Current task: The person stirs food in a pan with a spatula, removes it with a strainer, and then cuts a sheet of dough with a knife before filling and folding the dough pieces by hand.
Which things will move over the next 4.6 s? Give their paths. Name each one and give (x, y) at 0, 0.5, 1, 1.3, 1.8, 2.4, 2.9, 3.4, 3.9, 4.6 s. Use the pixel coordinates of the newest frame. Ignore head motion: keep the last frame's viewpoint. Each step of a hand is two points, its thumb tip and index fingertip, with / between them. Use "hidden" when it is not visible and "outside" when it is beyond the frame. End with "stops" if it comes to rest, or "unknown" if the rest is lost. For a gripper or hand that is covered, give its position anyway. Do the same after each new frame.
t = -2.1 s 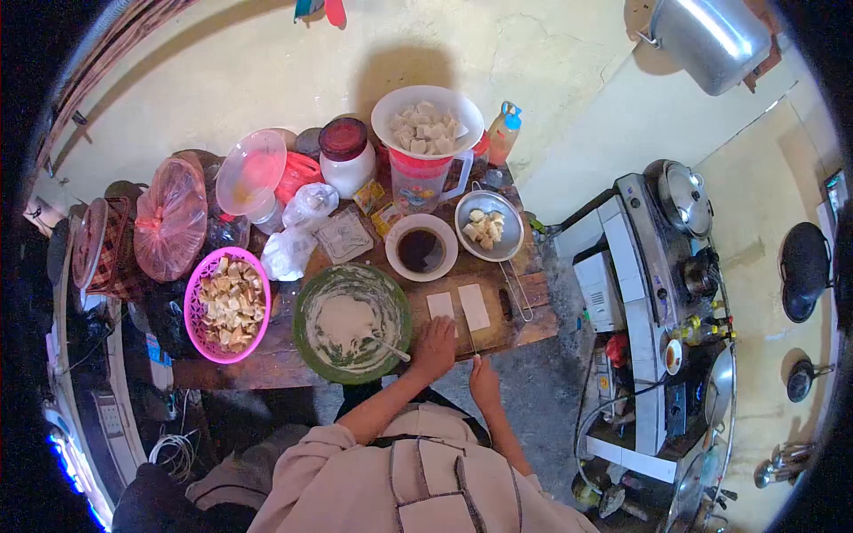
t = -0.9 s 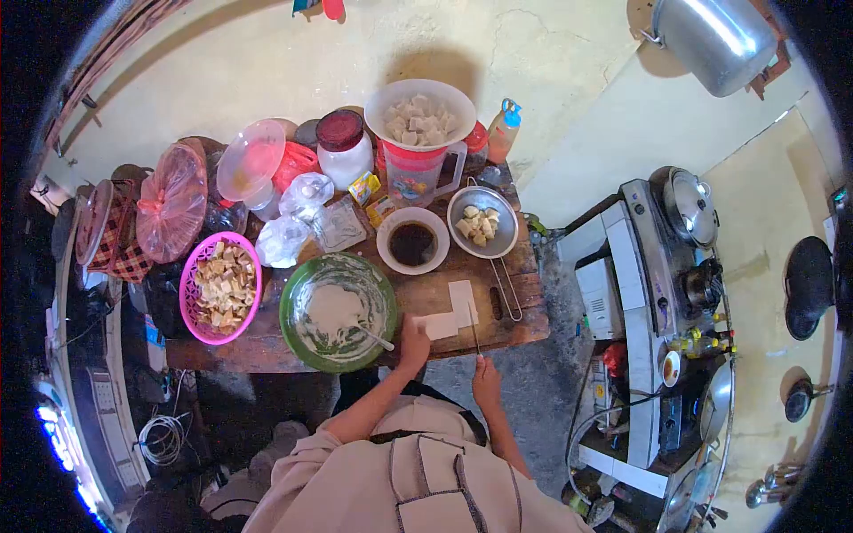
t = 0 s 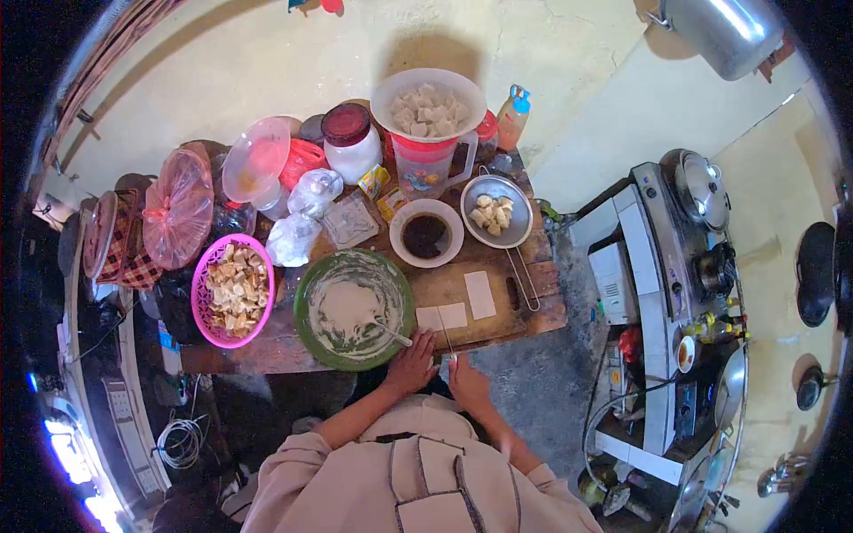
kitchen knife: (446, 334) (445, 333) (445, 333) (446, 333) (445, 333) (448, 335) (455, 341) (513, 325) (514, 333) (461, 324)
stack of white dough sheets: (429, 318) (429, 318) (429, 318) (429, 318) (429, 318) (429, 318) (428, 311) (485, 306) stops
left hand: (435, 368)/(433, 337) (438, 376)/(451, 354) (435, 378)/(453, 356) (434, 375)/(453, 355) (434, 375)/(454, 354) (434, 366)/(444, 341) (433, 365)/(441, 335) (481, 319)/(488, 302) (478, 289)/(493, 278) (459, 303)/(461, 284)
right hand: (452, 363)/(461, 366) (447, 365)/(455, 367) (448, 367)/(456, 368) (448, 366)/(457, 367) (450, 363)/(458, 362) (452, 366)/(462, 368) (456, 368)/(466, 370) (506, 347)/(516, 348) (510, 359)/(515, 363) (464, 345)/(474, 339)

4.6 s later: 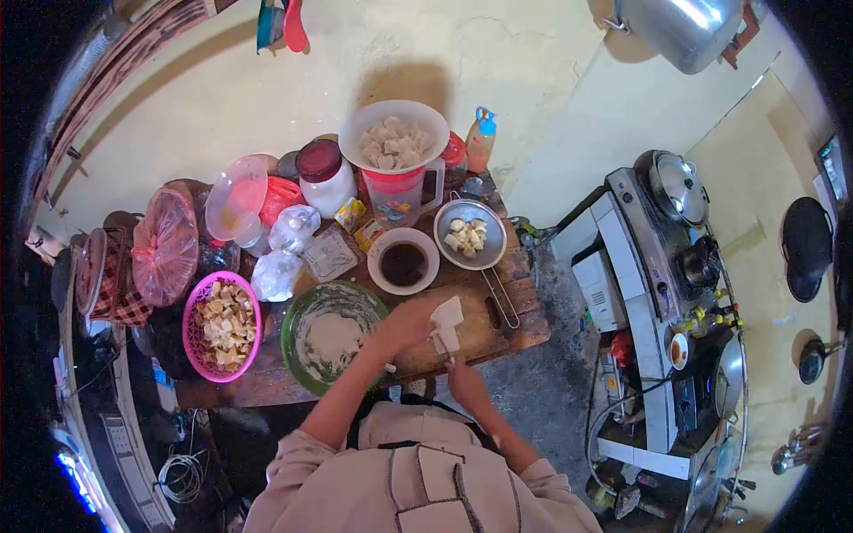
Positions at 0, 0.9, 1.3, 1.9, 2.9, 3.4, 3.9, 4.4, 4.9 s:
kitchen knife: (444, 346) (467, 335) (471, 346) (468, 352) (437, 352) (436, 353) (438, 351) (441, 360) (446, 353)
stack of white dough sheets: hidden (442, 377) (446, 338) (426, 343) (426, 343) (426, 343) (426, 343) (426, 343) (419, 331)
left hand: (436, 326)/(437, 308) (428, 381)/(432, 375) (443, 351)/(436, 326) (424, 393)/(427, 365) (429, 397)/(445, 376) (430, 393)/(445, 374) (430, 391)/(446, 373) (419, 392)/(428, 367) (425, 383)/(427, 355)
right hand: (447, 366)/(458, 360) (479, 358)/(490, 355) (479, 371)/(489, 371) (474, 383)/(484, 382) (446, 384)/(455, 383) (447, 383)/(454, 384) (448, 380)/(456, 381) (446, 387)/(458, 387) (453, 380)/(466, 377)

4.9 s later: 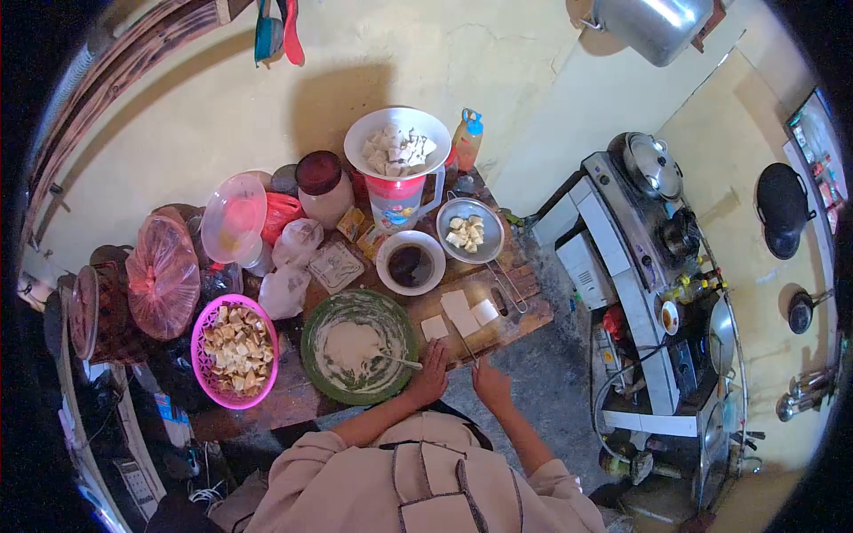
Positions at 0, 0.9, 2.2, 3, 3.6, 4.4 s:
kitchen knife: (465, 344) (498, 290) stops
metal spoon: (403, 361) (403, 361) (403, 361) (379, 354) stops
white dough wrapper: hidden hidden (435, 316) (304, 363) stops
left hand: (448, 375)/(446, 349) (409, 412)/(418, 407) (320, 361)/(329, 360) (302, 366)/(296, 359) (303, 368)/(307, 362) (302, 368)/(306, 363)
right hand: (474, 369)/(485, 364) (506, 313)/(514, 306) (440, 317)/(438, 311) (383, 356)/(383, 343) (385, 371)/(382, 361) (386, 374)/(388, 371)

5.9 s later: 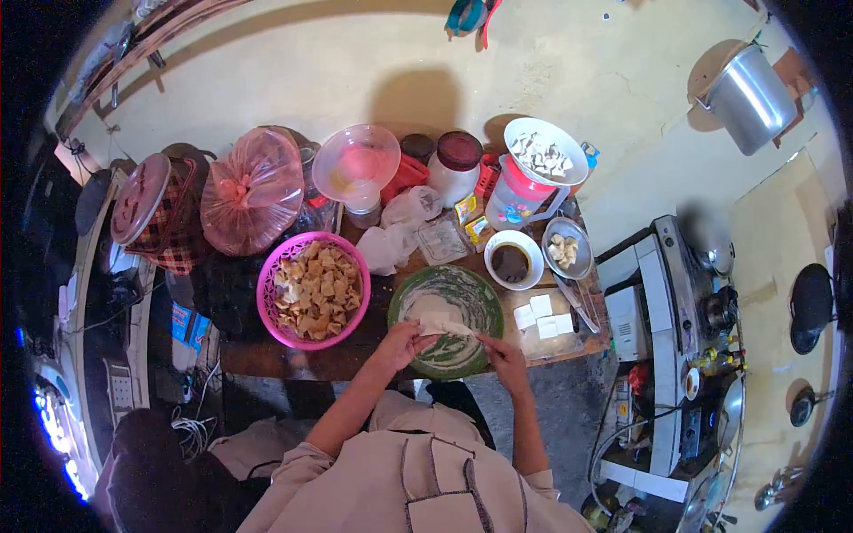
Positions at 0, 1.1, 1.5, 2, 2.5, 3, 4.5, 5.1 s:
white dough wrapper: (432, 324) (454, 326) (450, 322) (458, 330) (457, 330) (462, 334) (466, 328) (467, 329)
left hand: (419, 326)/(427, 320) (444, 326)/(451, 314) (438, 323)/(442, 317) (451, 327)/(456, 322) (449, 324)/(452, 323) (451, 321)/(456, 317) (457, 324)/(459, 318) (460, 322)/(462, 317)
right hand: (488, 348)/(480, 337) (505, 350)/(497, 334) (482, 337)/(483, 331) (466, 330)/(473, 324) (478, 337)/(483, 332) (467, 339)/(473, 333) (472, 334)/(475, 324) (472, 333)/(481, 318)

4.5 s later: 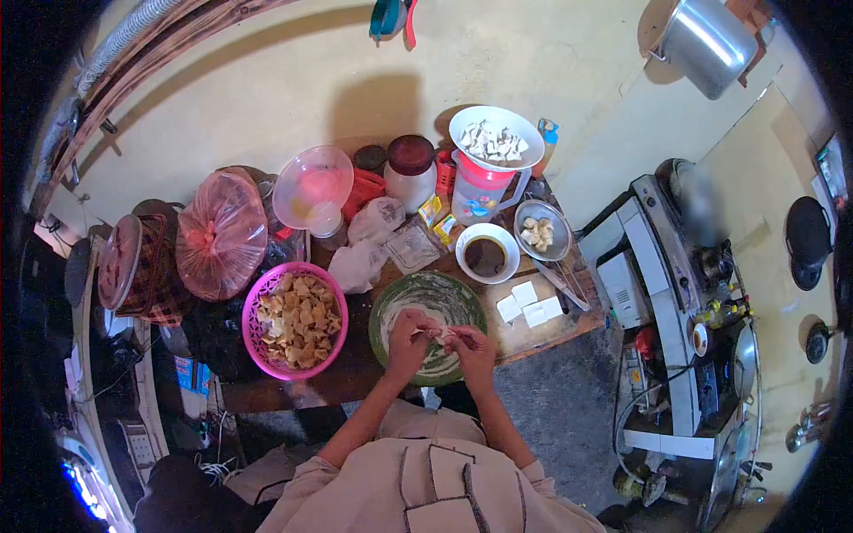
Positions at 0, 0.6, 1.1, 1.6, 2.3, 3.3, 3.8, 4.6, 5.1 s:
white dough wrapper: (443, 334) (443, 335) (444, 345) (443, 344) (438, 340) (445, 341) (453, 342) (452, 341) (520, 232)
left hand: (432, 332)/(433, 326) (435, 329)/(436, 324) (435, 343)/(439, 335) (435, 345)/(441, 339) (432, 337)/(436, 335) (436, 338)/(440, 335) (446, 347)/(448, 341) (444, 344)/(442, 336) (422, 310)/(427, 312)
right hand: (449, 339)/(451, 329) (448, 338)/(455, 321) (459, 333)/(457, 324) (453, 335)/(450, 330) (450, 338)/(454, 336) (451, 354)/(457, 336) (461, 347)/(466, 341) (457, 345)/(459, 336) (519, 242)/(522, 227)

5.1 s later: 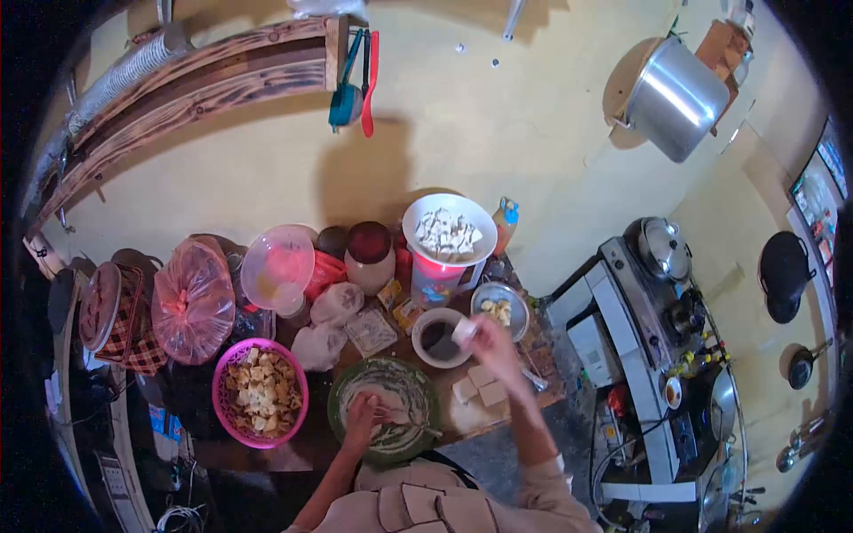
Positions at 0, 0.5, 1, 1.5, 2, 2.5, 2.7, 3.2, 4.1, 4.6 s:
metal spoon: (424, 429) (424, 429) (424, 429) (424, 429) (407, 423) (392, 416) (397, 418) (382, 424) (377, 426) (387, 433)
white dough wrapper: (464, 332) (464, 206) hidden hidden hidden hidden hidden hidden hidden hidden
white dough wrapper: hidden hidden hidden (467, 386) (398, 412) (334, 422) stops
left hand: (374, 398)/(379, 399) (351, 403)/(359, 404) (354, 403)/(362, 409) (349, 415)/(358, 418) (384, 416)/(388, 407) (331, 421)/(333, 419) stops
right hand: (462, 341)/(466, 326) (472, 209)/(477, 200) (472, 399)/(484, 391) (464, 398)/(483, 387) (411, 414)/(417, 401) (401, 427)/(406, 421) (408, 425)/(412, 421) (394, 437)/(388, 429) (391, 438)/(383, 429) (399, 448)/(395, 438)

